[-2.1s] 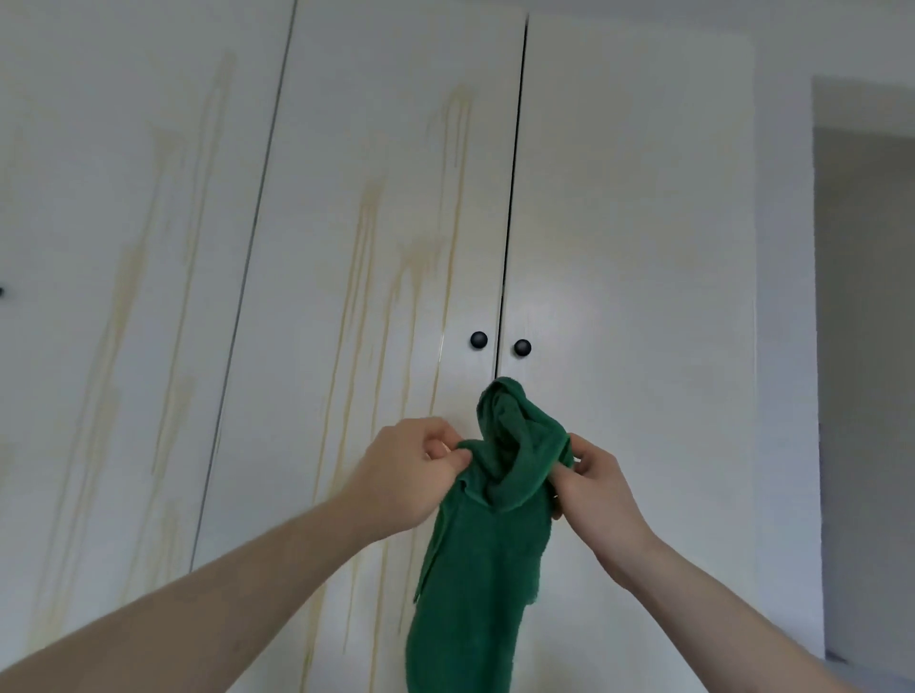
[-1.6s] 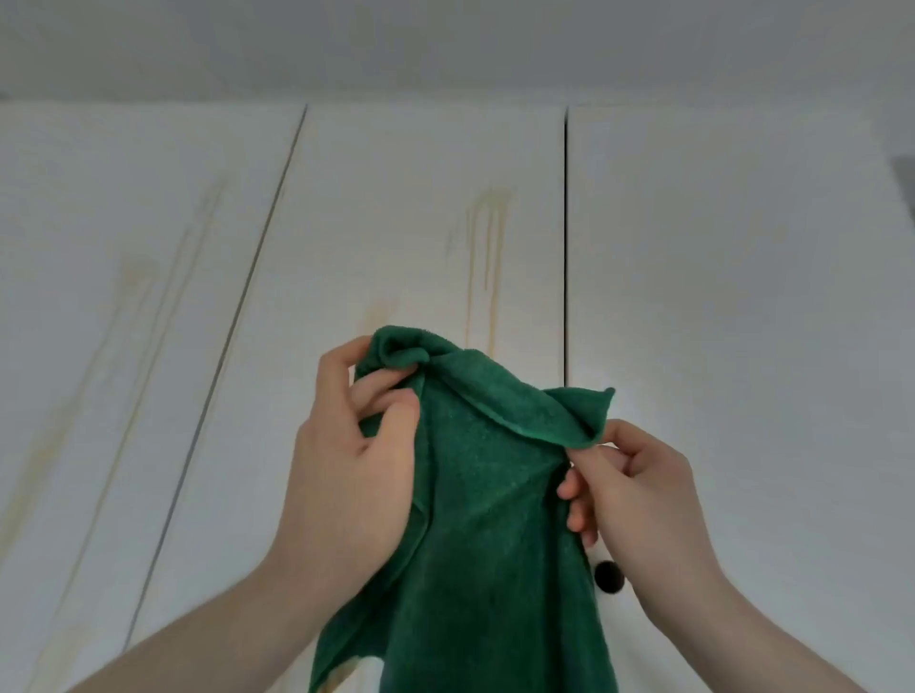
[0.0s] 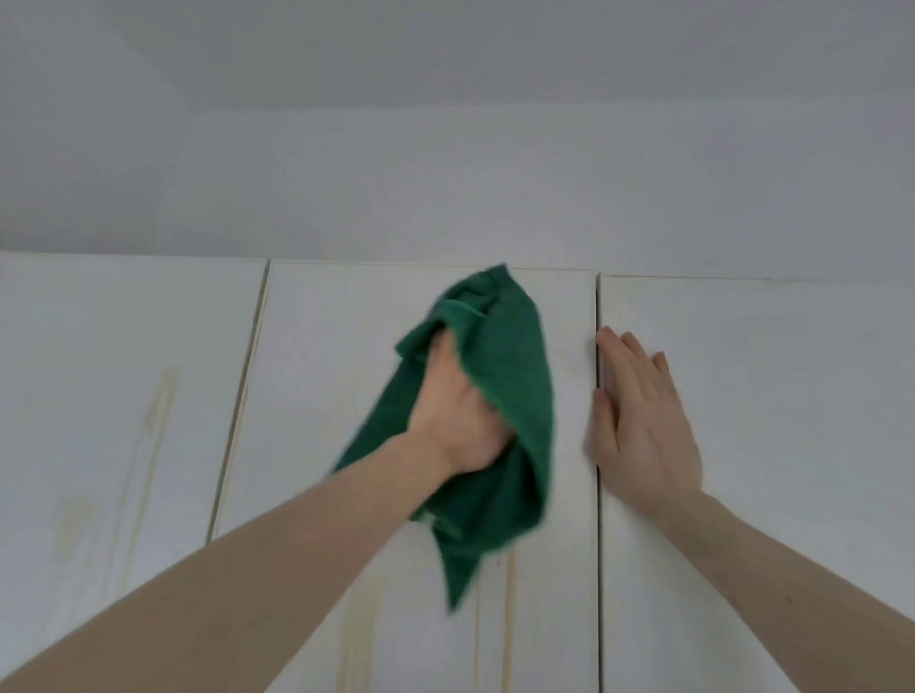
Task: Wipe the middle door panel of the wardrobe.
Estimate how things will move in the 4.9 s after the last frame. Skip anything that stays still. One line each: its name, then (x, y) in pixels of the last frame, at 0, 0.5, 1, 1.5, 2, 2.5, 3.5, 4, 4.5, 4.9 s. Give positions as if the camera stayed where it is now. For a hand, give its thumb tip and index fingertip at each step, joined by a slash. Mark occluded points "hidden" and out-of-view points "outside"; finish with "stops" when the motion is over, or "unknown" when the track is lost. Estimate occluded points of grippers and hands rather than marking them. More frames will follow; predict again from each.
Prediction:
green cleaning cloth: (472, 421) (418, 433) (484, 439) (407, 458) (447, 452) (419, 486) (409, 524) (412, 469) (416, 547) (331, 476)
left hand: (507, 401)/(500, 355) (433, 399)/(420, 316) (532, 416)/(498, 326) (421, 418)/(410, 339) (499, 441)/(479, 332) (439, 439)/(446, 369) (437, 476)/(445, 404) (476, 464)/(455, 361) (446, 499)/(462, 427) (392, 449)/(383, 371)
right hand: (609, 393)/(607, 339) (610, 400)/(608, 343) (609, 402)/(610, 344) (610, 403)/(610, 345) (608, 405)/(611, 347) (608, 406)/(609, 347) (610, 420)/(613, 361) (609, 431)/(616, 374) stops

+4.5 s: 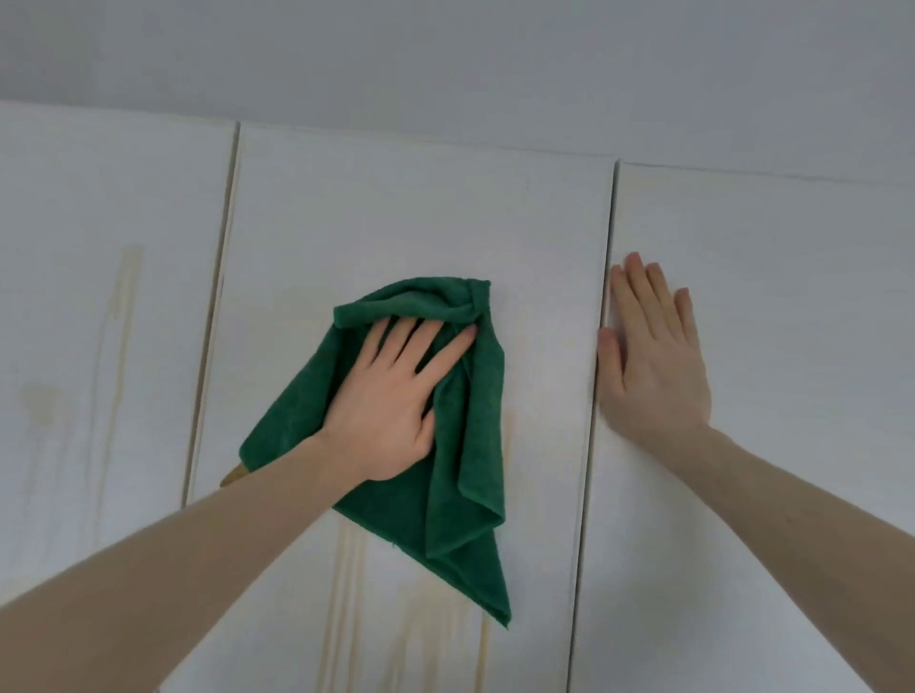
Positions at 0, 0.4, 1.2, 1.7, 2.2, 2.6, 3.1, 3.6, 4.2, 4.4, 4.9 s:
green cleaning cloth: (415, 436) (327, 364) (338, 501) (511, 451) (361, 577) (426, 454) (420, 517) (389, 462) (408, 523) (333, 528) (518, 507)
left hand: (444, 392)/(463, 322) (390, 340)/(381, 256) (362, 463)/(391, 394) (532, 397)/(538, 322) (381, 549)/(427, 485) (458, 424)/(467, 338) (439, 489)/(472, 422) (420, 439)/(437, 362) (424, 490)/(460, 428) (347, 497)/(383, 432) (537, 468)/(550, 394)
right hand: (617, 328)/(628, 268) (614, 329)/(627, 270) (608, 339)/(629, 280) (607, 370)/(620, 313) (607, 376)/(622, 315) (605, 376)/(620, 316) (607, 376)/(622, 315) (596, 397)/(622, 336) stops

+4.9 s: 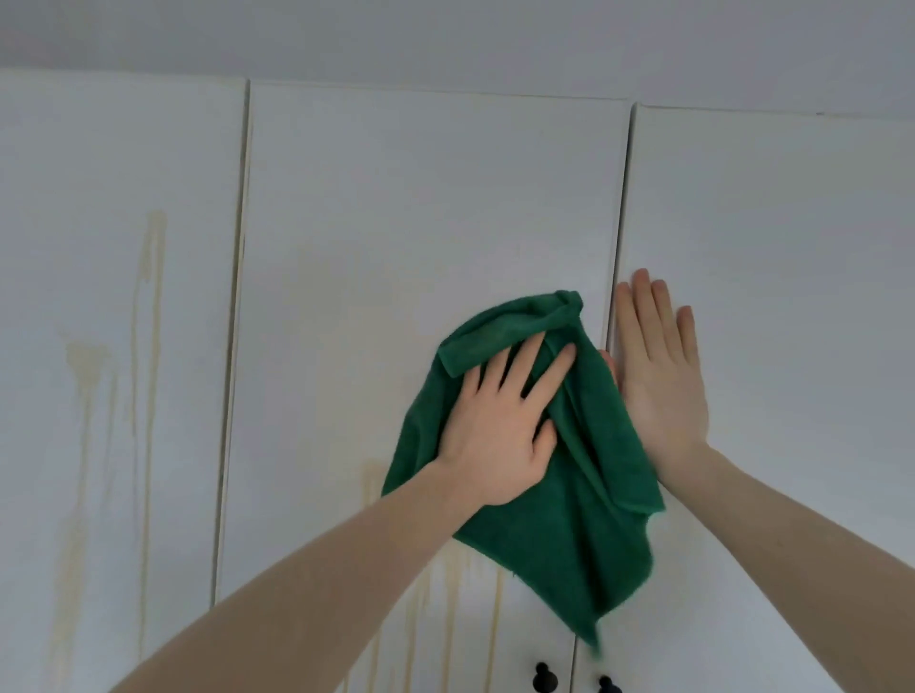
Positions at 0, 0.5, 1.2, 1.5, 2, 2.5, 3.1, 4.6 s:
green cleaning cloth: (532, 450) (320, 485) (499, 500) (386, 559) (483, 442) (429, 570) (491, 433) (457, 514)
left hand: (550, 415)/(563, 344) (331, 454)/(364, 394) (496, 472)/(533, 410) (386, 544)/(433, 484) (518, 394)/(521, 324) (456, 542)/(500, 497) (526, 384)/(525, 316) (472, 468)/(506, 422)
right hand: (609, 345)/(634, 286) (610, 349)/(637, 285) (611, 348)/(635, 286) (609, 350)/(636, 288) (601, 398)/(628, 336) (602, 399)/(628, 336) (603, 439)/(622, 377) (603, 442)/(624, 380)

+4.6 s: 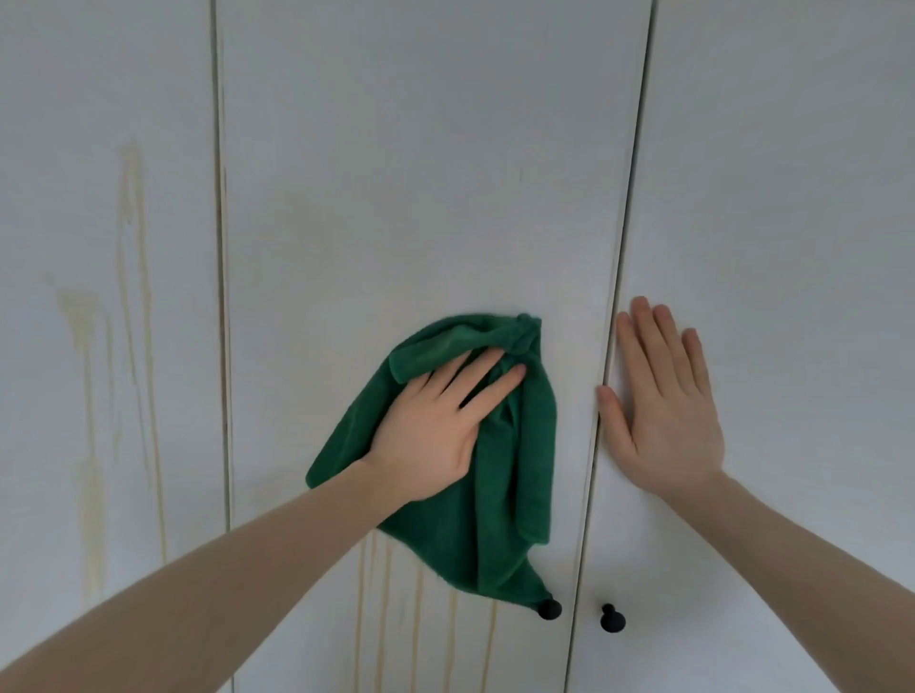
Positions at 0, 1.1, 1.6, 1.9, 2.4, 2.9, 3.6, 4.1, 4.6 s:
green cleaning cloth: (460, 454) (479, 429) (343, 442) (443, 445) (453, 484) (341, 459) (425, 503) (356, 485) (473, 541)
left hand: (475, 410)/(509, 363) (502, 388)/(522, 329) (357, 396)/(379, 342) (484, 414)/(491, 339) (468, 448)/(494, 391) (383, 428)/(387, 361) (441, 475)/(457, 410) (417, 467)/(405, 383) (487, 515)/(501, 446)

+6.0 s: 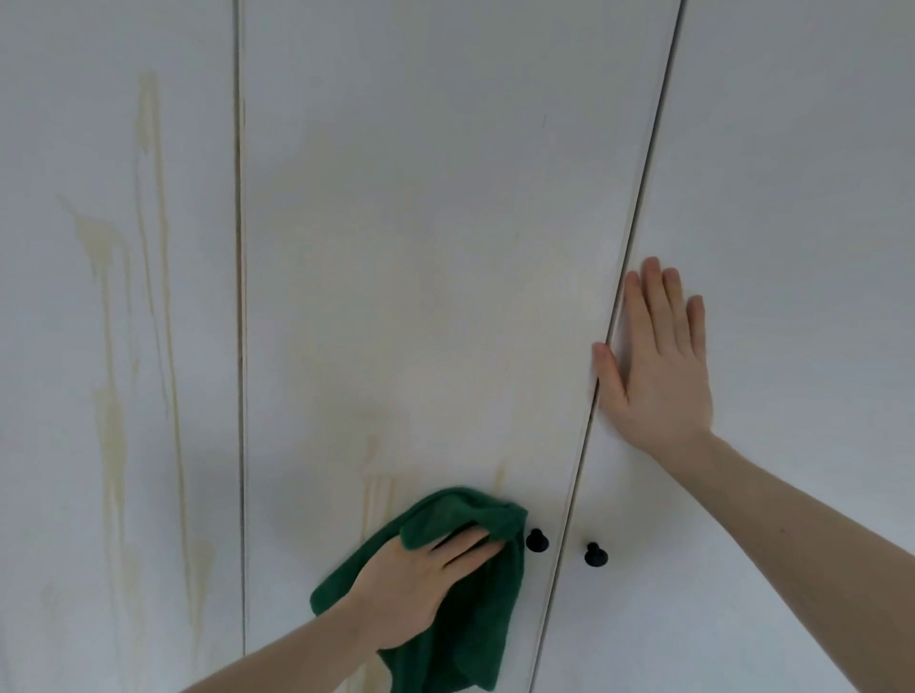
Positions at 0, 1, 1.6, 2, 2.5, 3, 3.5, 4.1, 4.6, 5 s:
green cleaning cloth: (443, 589) (475, 488) (505, 455) (470, 601) (444, 485) (401, 525) (378, 577) (437, 458) (456, 618) (398, 468)
left hand: (444, 591)/(493, 534) (474, 399)/(485, 384) (529, 418)/(526, 353) (446, 591)/(489, 542) (452, 444)/(439, 381) (426, 492)/(423, 427) (393, 568)/(398, 485) (469, 423)/(446, 359) (469, 594)/(485, 539) (418, 428)/(391, 355)
right hand: (608, 340)/(645, 276) (590, 399)/(615, 343) stops

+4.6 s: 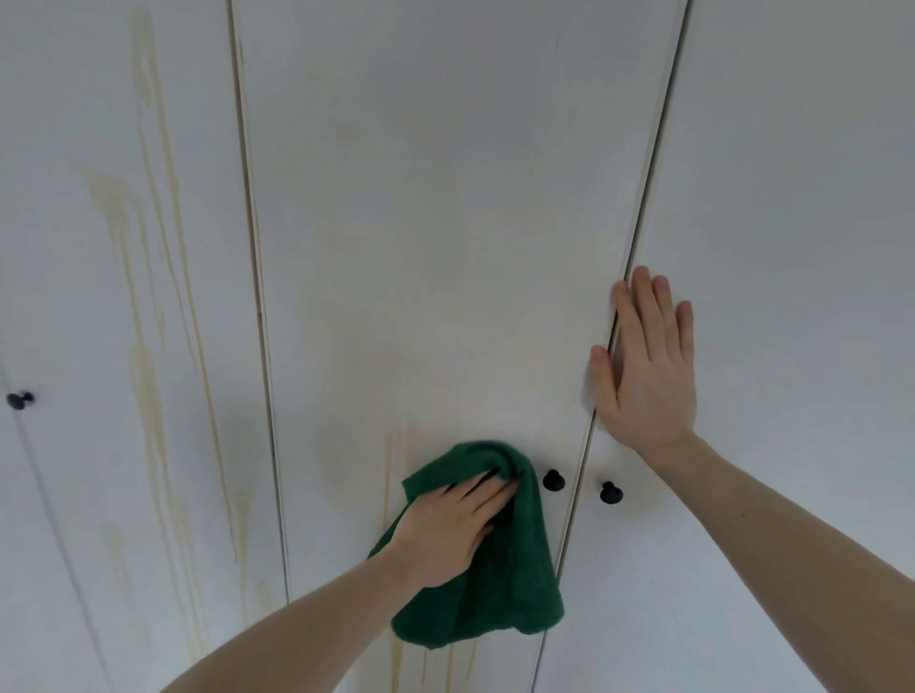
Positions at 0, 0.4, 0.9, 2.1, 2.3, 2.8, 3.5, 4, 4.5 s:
green cleaning cloth: (479, 550) (419, 413) (402, 512) (478, 501) (458, 572) (505, 450) (479, 595) (407, 461) (408, 560)
left hand: (491, 530)/(505, 480) (436, 374)/(407, 304) (425, 508)/(429, 448) (493, 486)/(502, 431) (476, 580)/(490, 532) (529, 410)/(516, 341) (509, 607)/(510, 547) (446, 409)/(420, 337) (439, 547)/(433, 486)
right hand: (608, 343)/(635, 284) (610, 342)/(637, 283) (610, 343)/(638, 284) (609, 341)/(636, 284) (608, 343)/(635, 284) (611, 343)/(636, 284) (610, 346)/(636, 285) (579, 442)/(603, 384) (560, 438)/(602, 384)

